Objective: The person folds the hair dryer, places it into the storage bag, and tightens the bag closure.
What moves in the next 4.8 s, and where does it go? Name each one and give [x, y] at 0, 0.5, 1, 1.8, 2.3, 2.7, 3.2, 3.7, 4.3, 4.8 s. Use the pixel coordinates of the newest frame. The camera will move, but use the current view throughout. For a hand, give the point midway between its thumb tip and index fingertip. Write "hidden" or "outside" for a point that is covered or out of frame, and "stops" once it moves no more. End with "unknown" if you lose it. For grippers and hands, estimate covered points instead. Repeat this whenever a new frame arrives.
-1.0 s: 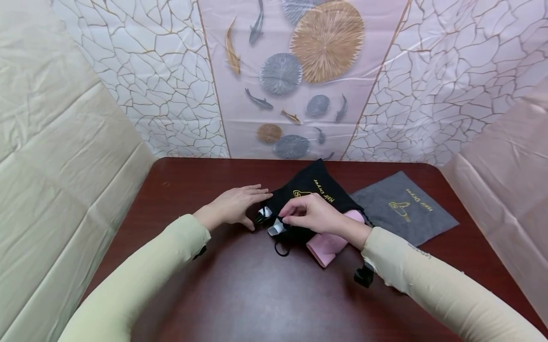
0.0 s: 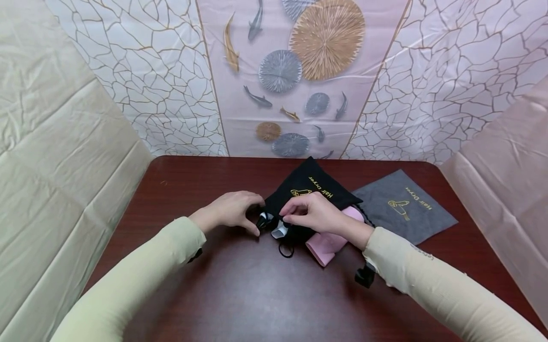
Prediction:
black drawstring bag: [308, 196] [309, 196] [308, 196] [309, 196] [306, 196] [282, 196] [273, 202] [269, 204] [267, 204] [265, 198]
white hair dryer: [276, 226] [276, 226] [276, 226] [276, 226] [276, 226] [271, 224] [268, 235] [267, 241] [267, 241] [270, 208]
left hand: [267, 219] [268, 215] [266, 206] [267, 203] [263, 199] [246, 212] [244, 225] [236, 234] [235, 231] [234, 203]
right hand: [288, 218] [291, 215] [292, 217] [294, 212] [295, 212] [289, 208] [291, 220] [302, 239] [302, 235] [312, 199]

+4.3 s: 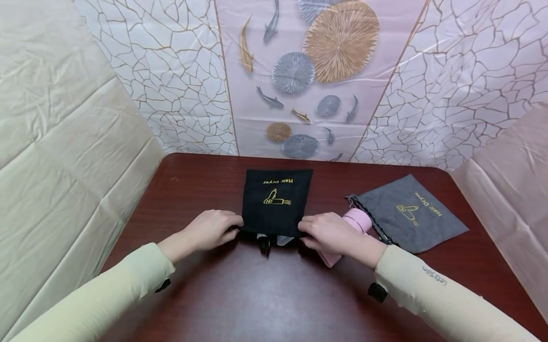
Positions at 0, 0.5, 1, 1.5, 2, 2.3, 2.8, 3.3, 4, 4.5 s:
black drawstring bag: [276, 203] [275, 197] [278, 191] [275, 192] [272, 196] [271, 194] [269, 194] [268, 195] [268, 213] [269, 198]
white hair dryer: [275, 239] [279, 208] [270, 176] [268, 181] [267, 191] [267, 187] hidden hidden hidden hidden
left hand: [244, 229] [244, 201] [244, 173] [239, 179] [229, 191] [217, 190] [196, 192] [188, 198] [207, 214] [215, 191]
right hand: [309, 236] [321, 200] [323, 171] [319, 176] [325, 190] [335, 183] [353, 185] [357, 199] [335, 199] [331, 184]

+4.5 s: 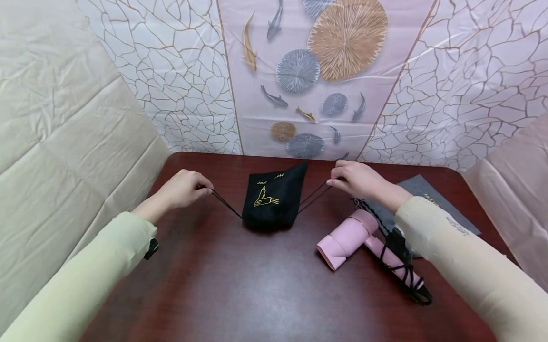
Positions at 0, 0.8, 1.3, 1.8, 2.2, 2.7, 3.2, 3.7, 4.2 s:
pink hair dryer with black cord: [356, 237] [356, 237] [356, 237] [356, 237] [356, 237] [356, 237] [356, 237] [349, 240] [344, 240]
left hand: [218, 191] [247, 184] [259, 191] [259, 206] [258, 216] [269, 233] [278, 243] [283, 250] [285, 254]
right hand: [337, 185] [317, 183] [337, 186] [372, 209] [393, 231] [402, 254] [395, 254] [390, 250] [382, 243]

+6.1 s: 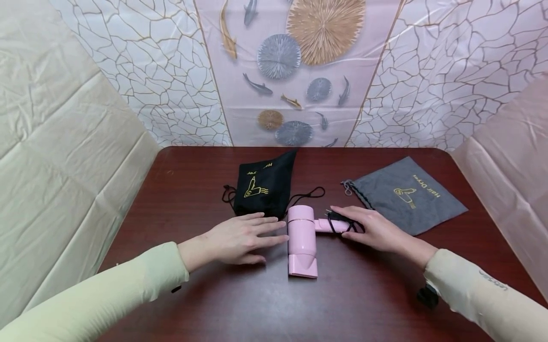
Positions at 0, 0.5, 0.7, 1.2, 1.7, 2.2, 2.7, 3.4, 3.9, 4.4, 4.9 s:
pink hair dryer with black cord: [310, 233] [314, 233] [314, 233] [314, 233] [314, 233] [315, 235] [310, 231] [301, 220] [297, 217] [299, 224] [301, 235]
left hand: [282, 248] [297, 245] [306, 241] [314, 243] [313, 247] [312, 248] [309, 246] [302, 232] [296, 225] [298, 233] [308, 242]
right hand: [342, 219] [347, 216] [352, 219] [358, 223] [361, 224] [362, 216] [355, 210] [348, 203] [343, 198] [339, 200] [334, 202]

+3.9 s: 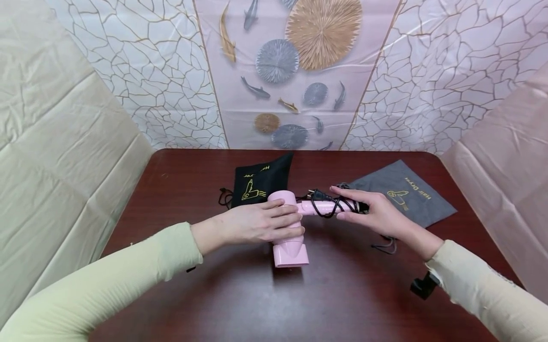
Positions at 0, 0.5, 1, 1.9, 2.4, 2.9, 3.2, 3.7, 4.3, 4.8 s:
pink hair dryer with black cord: [295, 219] [297, 226] [300, 237] [308, 241] [309, 242] [305, 239] [300, 234] [300, 232] [303, 227] [307, 221]
left hand: [295, 227] [297, 235] [307, 244] [309, 257] [308, 255] [305, 249] [302, 244] [300, 241] [301, 236] [306, 229]
right hand: [341, 200] [336, 202] [331, 204] [335, 206] [334, 208] [323, 210] [320, 207] [318, 206] [322, 203] [325, 197]

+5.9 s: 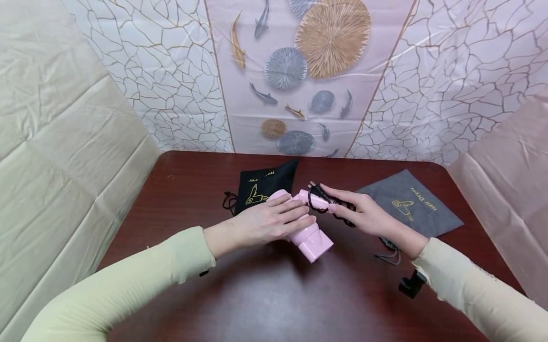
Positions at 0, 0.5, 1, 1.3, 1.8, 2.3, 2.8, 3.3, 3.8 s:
pink hair dryer with black cord: [305, 218] [309, 219] [309, 223] [306, 235] [301, 243] stops
left hand: [306, 222] [312, 221] [316, 227] [316, 237] [312, 242] [315, 245] [312, 256] [287, 247] [276, 250]
right hand: [331, 196] [330, 197] [329, 198] [341, 194] [355, 200] [356, 206] [363, 209] [375, 209] [376, 215]

